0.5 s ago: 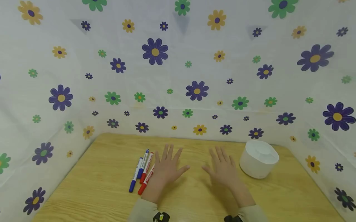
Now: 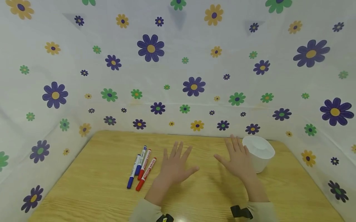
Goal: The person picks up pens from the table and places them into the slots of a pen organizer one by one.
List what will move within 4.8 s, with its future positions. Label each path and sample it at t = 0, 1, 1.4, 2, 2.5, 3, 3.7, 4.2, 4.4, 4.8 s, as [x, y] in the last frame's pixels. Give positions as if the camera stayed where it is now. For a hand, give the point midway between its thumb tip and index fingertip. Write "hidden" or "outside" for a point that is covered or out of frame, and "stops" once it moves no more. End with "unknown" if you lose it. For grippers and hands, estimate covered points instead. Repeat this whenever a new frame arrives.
white round pen organizer: [259, 154] [259, 154] [259, 154] [256, 153] [253, 150] [252, 151] [242, 151] [235, 150] [232, 149] [226, 150]
left hand: [195, 155] [230, 152] [238, 147] [242, 145] [244, 143] [243, 143] [233, 142] [226, 142] [224, 142] [218, 143]
right hand: [220, 145] [258, 143] [263, 148] [263, 150] [260, 150] [258, 149] [247, 148] [240, 147] [237, 146] [231, 146]

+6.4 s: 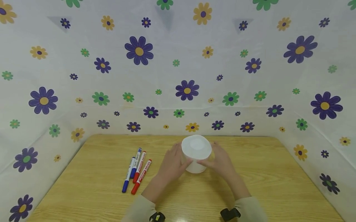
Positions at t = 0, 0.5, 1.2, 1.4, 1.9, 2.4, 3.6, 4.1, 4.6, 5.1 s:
white round pen organizer: [196, 154] [188, 157] [183, 158] stops
red-capped white marker: [141, 176] [141, 176] [141, 176] [141, 176] [141, 176] [141, 176] [154, 170] [159, 150] [166, 135] [173, 138]
left hand: [189, 149] [180, 152] [174, 155] [174, 156] [163, 154] [152, 162] [156, 157] [159, 141] [163, 130] [171, 133]
right hand: [201, 151] [195, 154] [191, 153] [192, 153] [194, 153] stops

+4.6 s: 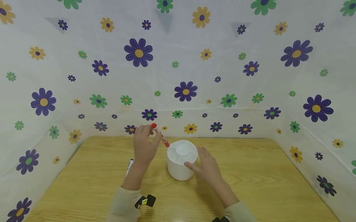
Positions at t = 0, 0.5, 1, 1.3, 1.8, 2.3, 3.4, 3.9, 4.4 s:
red-capped white marker: [161, 135] [169, 138] [171, 143] stops
red-capped white marker: [133, 172] [133, 172] [133, 172] [133, 172] [133, 172] [133, 172] [144, 184] [145, 181] [152, 166]
left hand: [160, 130] [168, 134] [169, 137] [163, 143] [151, 154] [146, 152] [146, 168] [151, 165] [155, 157]

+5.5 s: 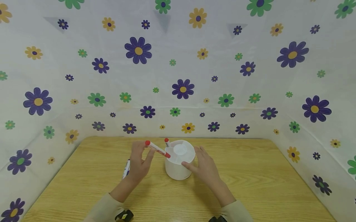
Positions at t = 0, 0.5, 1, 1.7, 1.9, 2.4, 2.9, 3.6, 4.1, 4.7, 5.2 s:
red-capped white marker: [158, 149] [173, 155] stops
blue-capped white marker: [126, 170] [126, 170] [126, 170] [126, 170] [126, 170] [126, 170] [121, 169] [117, 171] [118, 170] [136, 163] [148, 152]
left hand: [156, 146] [160, 146] [156, 148] [139, 152] [134, 155] [129, 159] [128, 164] [127, 164] [128, 161] [141, 156] [149, 146]

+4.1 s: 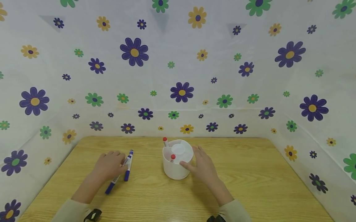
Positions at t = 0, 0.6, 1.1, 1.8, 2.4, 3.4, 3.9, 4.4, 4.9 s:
blue-capped white marker: [117, 176] [136, 169] [148, 158] [159, 151] [169, 161] [171, 155] stops
left hand: [127, 164] [140, 159] [148, 150] [157, 149] [167, 159] [158, 150] [149, 145] [141, 143] [137, 143]

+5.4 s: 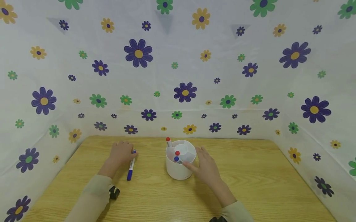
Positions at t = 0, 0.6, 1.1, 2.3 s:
blue-capped white marker: [132, 165] [131, 165] [132, 163] [161, 144]
left hand: [137, 152] [137, 155] [141, 152] [162, 135]

